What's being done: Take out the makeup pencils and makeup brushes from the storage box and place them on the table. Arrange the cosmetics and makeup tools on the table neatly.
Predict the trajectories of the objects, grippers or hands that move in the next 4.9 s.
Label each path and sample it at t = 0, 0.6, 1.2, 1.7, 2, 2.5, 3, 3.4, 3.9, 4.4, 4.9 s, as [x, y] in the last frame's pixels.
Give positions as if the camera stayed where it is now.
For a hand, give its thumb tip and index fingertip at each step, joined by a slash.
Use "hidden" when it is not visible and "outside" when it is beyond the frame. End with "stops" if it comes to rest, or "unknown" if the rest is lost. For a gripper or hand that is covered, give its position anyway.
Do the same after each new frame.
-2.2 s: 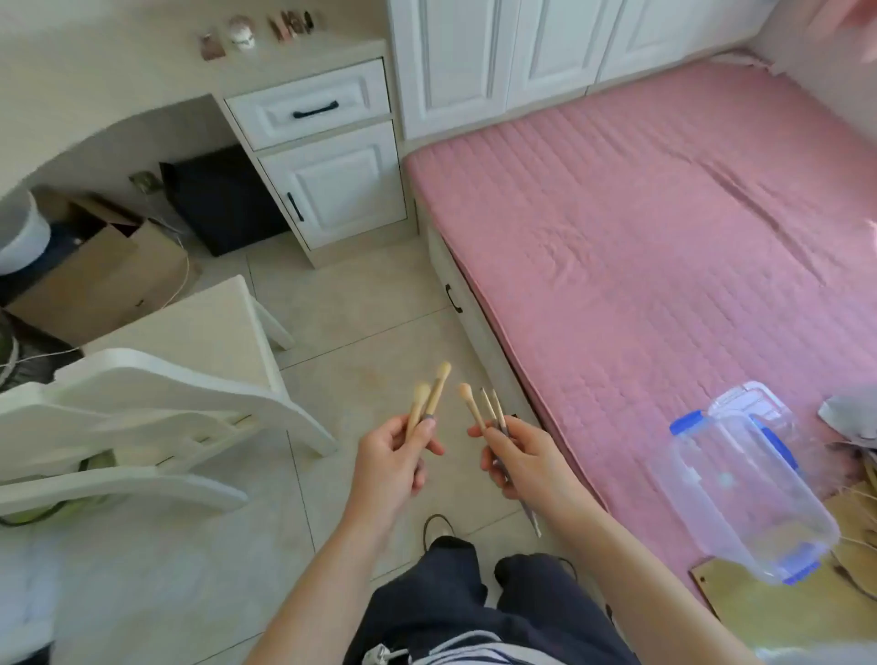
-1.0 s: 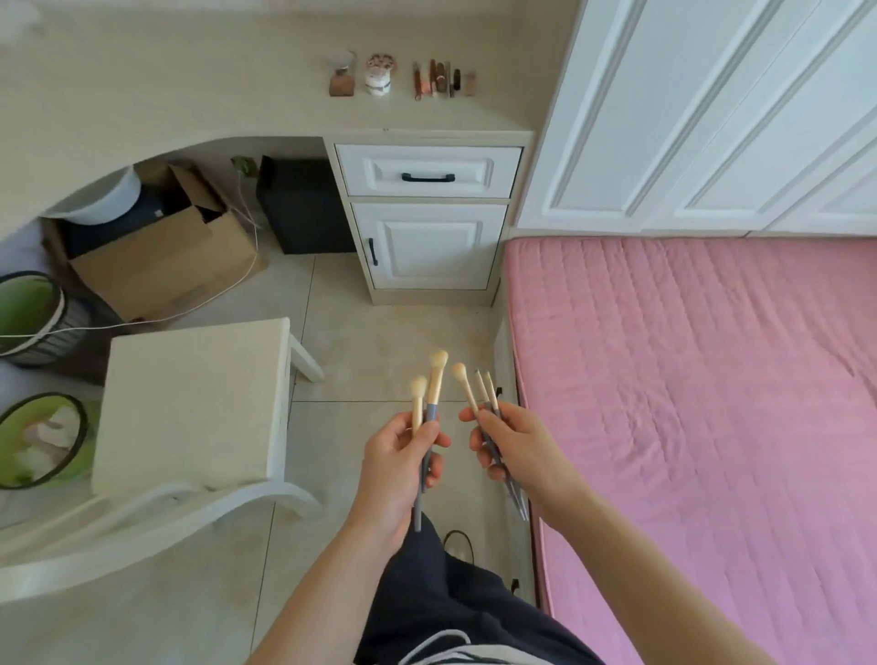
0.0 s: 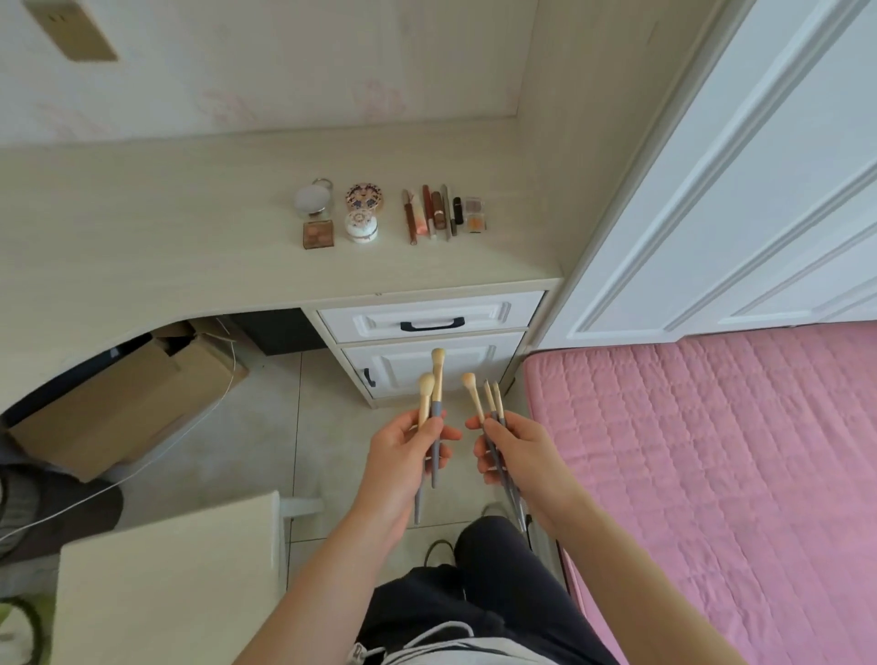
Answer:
pair of large gray-handled makeup brushes: [430, 429] [458, 281] [489, 217] [500, 211] stops
bunch of three thin makeup brushes: [497, 446] [515, 286] [524, 221] [528, 220] [526, 221] [522, 217] stops
left hand: [438, 417]/[447, 410] [464, 264]/[468, 267] [495, 207]/[497, 207] [505, 210]/[505, 213] [506, 212]/[503, 218] [507, 212]/[502, 217] [493, 208]/[491, 209] [490, 201]/[493, 201] [468, 206]/[473, 206] [382, 256]/[377, 238] [301, 244]/[293, 224]
right hand: [487, 420]/[465, 429] [508, 264]/[491, 273] [518, 204]/[506, 209] [524, 206]/[519, 209] [524, 208]/[519, 215] [521, 201]/[519, 208] [528, 201]/[523, 205] [530, 205]/[528, 205] [521, 224]/[518, 224] [464, 229]/[458, 212] [371, 223]/[373, 206]

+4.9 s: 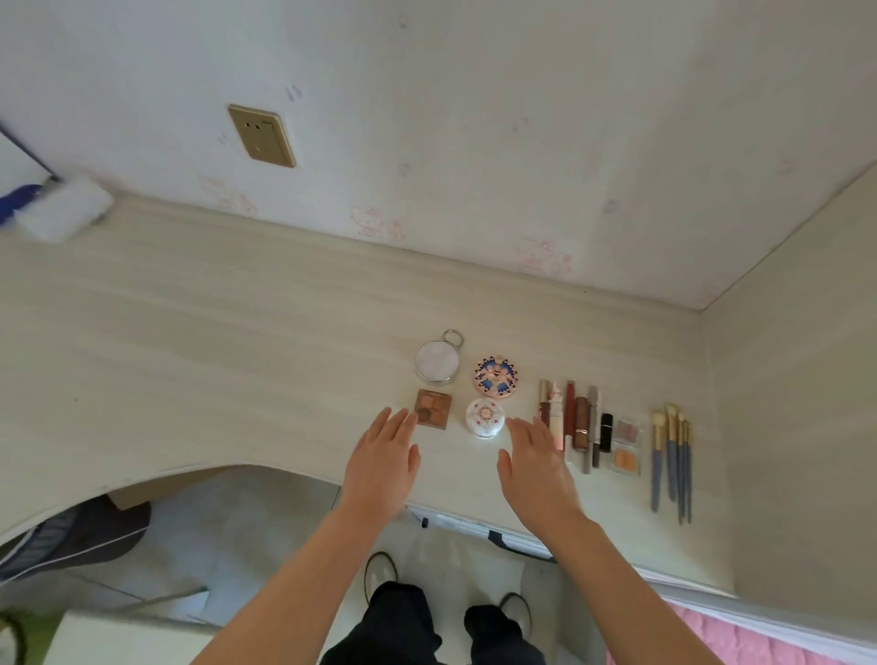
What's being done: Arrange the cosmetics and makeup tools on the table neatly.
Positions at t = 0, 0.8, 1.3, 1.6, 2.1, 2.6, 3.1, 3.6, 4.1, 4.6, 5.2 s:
round silver compact with ring: [437, 361] [437, 361] [436, 362] [431, 362] [418, 340] [398, 323] [330, 312] [274, 324] [285, 332] [274, 353] [212, 404]
left hand: [412, 442]/[411, 407] [413, 365]/[411, 363] [427, 370]/[426, 358] [416, 361]/[425, 359] [409, 333]/[410, 329] [379, 323]/[386, 319] [316, 333]/[326, 294] [256, 354]/[275, 311] [272, 362]/[289, 313] [263, 384]/[280, 335] [205, 437]/[217, 359]
right hand: [504, 449]/[510, 417] [452, 364]/[474, 356] [445, 363]/[465, 361] [449, 358]/[454, 371] [435, 332]/[441, 331] [422, 317]/[419, 313] [359, 317]/[359, 309] [273, 327]/[299, 311] [271, 350]/[296, 311] [258, 378]/[282, 330] [196, 431]/[214, 373]

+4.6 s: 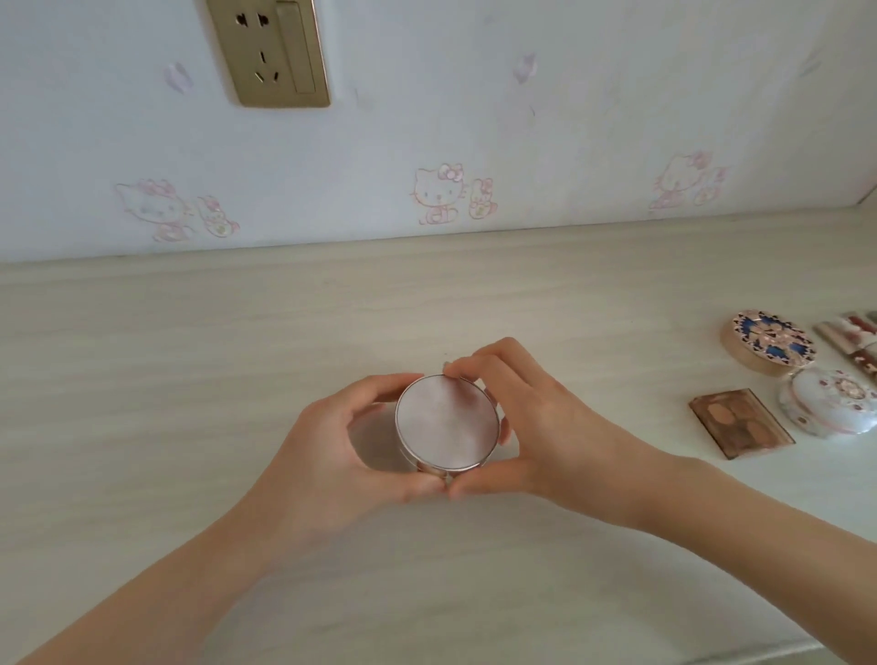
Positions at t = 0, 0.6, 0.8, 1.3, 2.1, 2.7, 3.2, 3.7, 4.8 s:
round silver compact with ring: [447, 424] [402, 606] [394, 571] [408, 463] [408, 468] [410, 475] [410, 470] [412, 472] [392, 426]
left hand: [458, 502]/[434, 383] outside/[362, 477] outside/[354, 462] [405, 555]/[371, 376] [414, 557]/[360, 377] [413, 519]/[361, 377] [412, 517]/[361, 382] [419, 519]/[358, 388] [393, 470]/[374, 391]
right hand: [441, 491]/[437, 372] outside/[373, 518] outside/[364, 494] [413, 473]/[393, 404] [418, 400]/[390, 402] [425, 418]/[397, 407] [420, 374]/[414, 419] [419, 415]/[385, 414] [400, 461]/[413, 386]

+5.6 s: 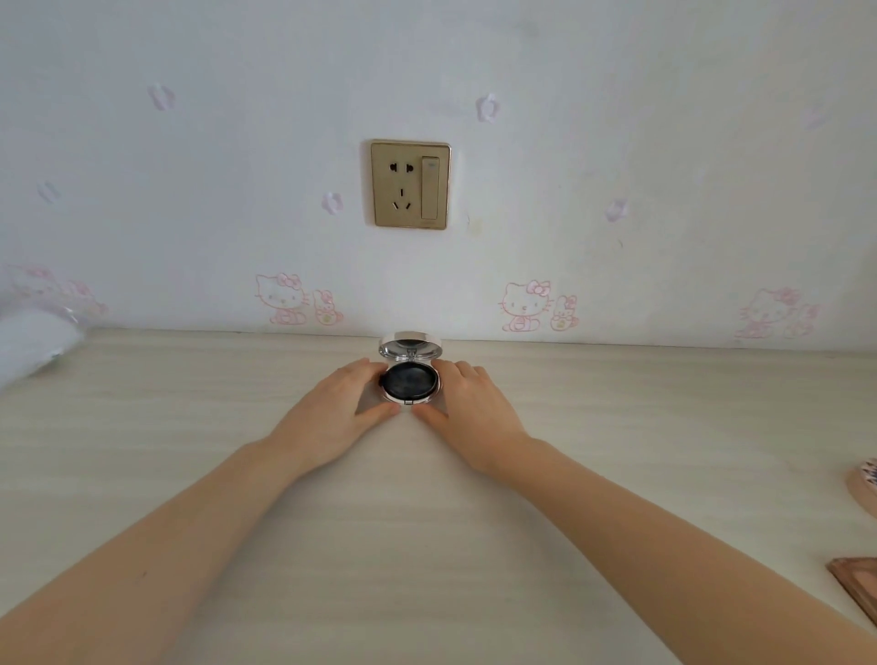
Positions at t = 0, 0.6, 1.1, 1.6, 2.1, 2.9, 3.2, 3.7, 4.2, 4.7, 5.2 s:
rose-gold compact with blue ornate lid: [866, 483] [866, 483] [866, 483] [866, 483] outside outside [826, 461] [613, 543] [540, 529] [544, 523] [555, 545]
left hand: [403, 403]/[396, 370] [397, 427]/[397, 383] [676, 508]/[679, 467] [863, 478]/[830, 450] outside/[862, 506] outside/[866, 421] [815, 448]/[787, 419] [597, 544]/[599, 548] [497, 502]/[552, 520] [508, 507]/[547, 502] [511, 517]/[562, 530]
right hand: [416, 399]/[432, 367] [480, 429]/[491, 378] [813, 519]/[799, 453] outside outside outside outside [675, 576]/[641, 477] [542, 594]/[534, 492] [531, 607]/[523, 475] [553, 609]/[529, 489]

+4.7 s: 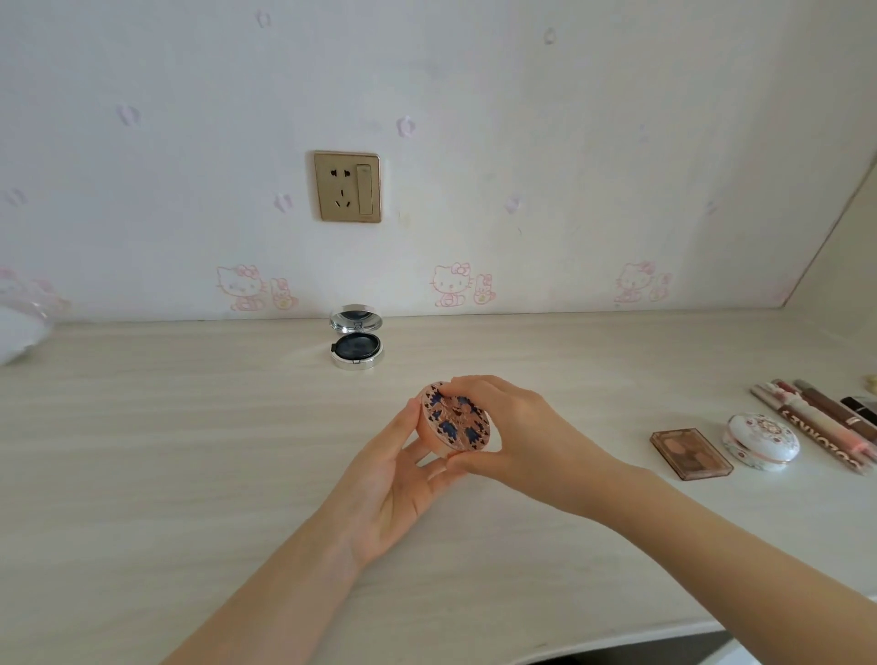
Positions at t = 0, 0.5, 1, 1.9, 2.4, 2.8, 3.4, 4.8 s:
rose-gold compact with blue ornate lid: [454, 418] [460, 431] [468, 445] [461, 447] [462, 445] [462, 447] [441, 392] [425, 346]
left hand: [425, 402]/[457, 407] [428, 410]/[464, 418] [450, 460]/[448, 415] [450, 471]/[417, 402] [457, 477]/[449, 420] [463, 476]/[459, 426] [444, 412]/[428, 387] [416, 369]/[429, 354]
right hand: [440, 459]/[435, 382] [453, 457]/[440, 392] [457, 466]/[452, 413] [450, 398]/[480, 420] [503, 409]/[505, 393] [466, 476]/[475, 432] [452, 411]/[454, 379] [439, 307]/[425, 300]

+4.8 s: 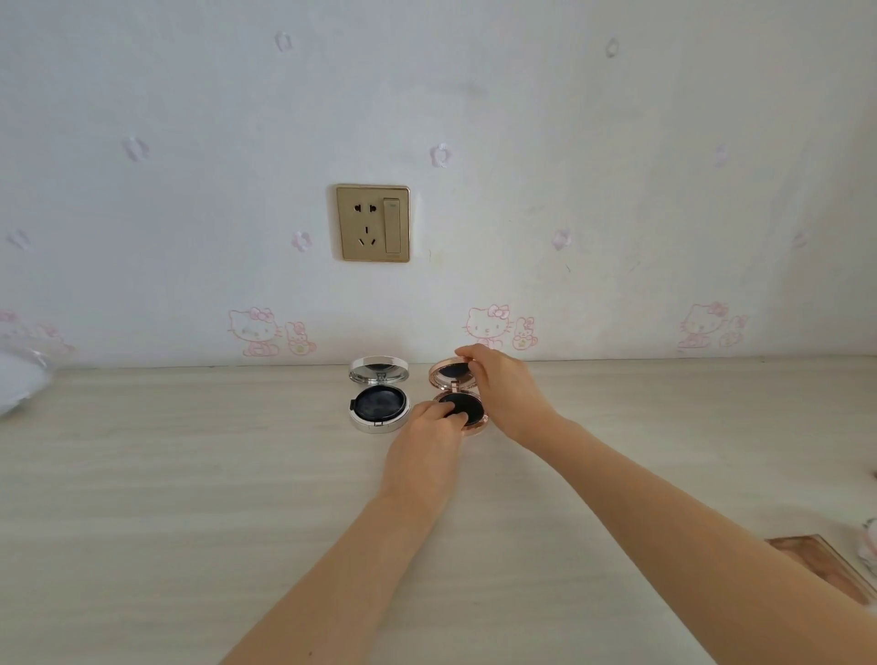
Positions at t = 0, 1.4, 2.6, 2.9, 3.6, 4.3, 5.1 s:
round white patterned compact: [869, 546] [876, 545] outside [747, 517] [516, 527] [516, 536] [503, 529]
left hand: [448, 432]/[464, 413] outside/[841, 562] outside/[873, 500] [789, 550]/[736, 502] [486, 527]/[498, 524] [490, 537]/[499, 509] [486, 534]/[500, 515]
right hand: [475, 359]/[459, 349] outside outside [832, 556]/[812, 497] [548, 574]/[527, 490] [516, 597]/[520, 502] [509, 578]/[499, 483]

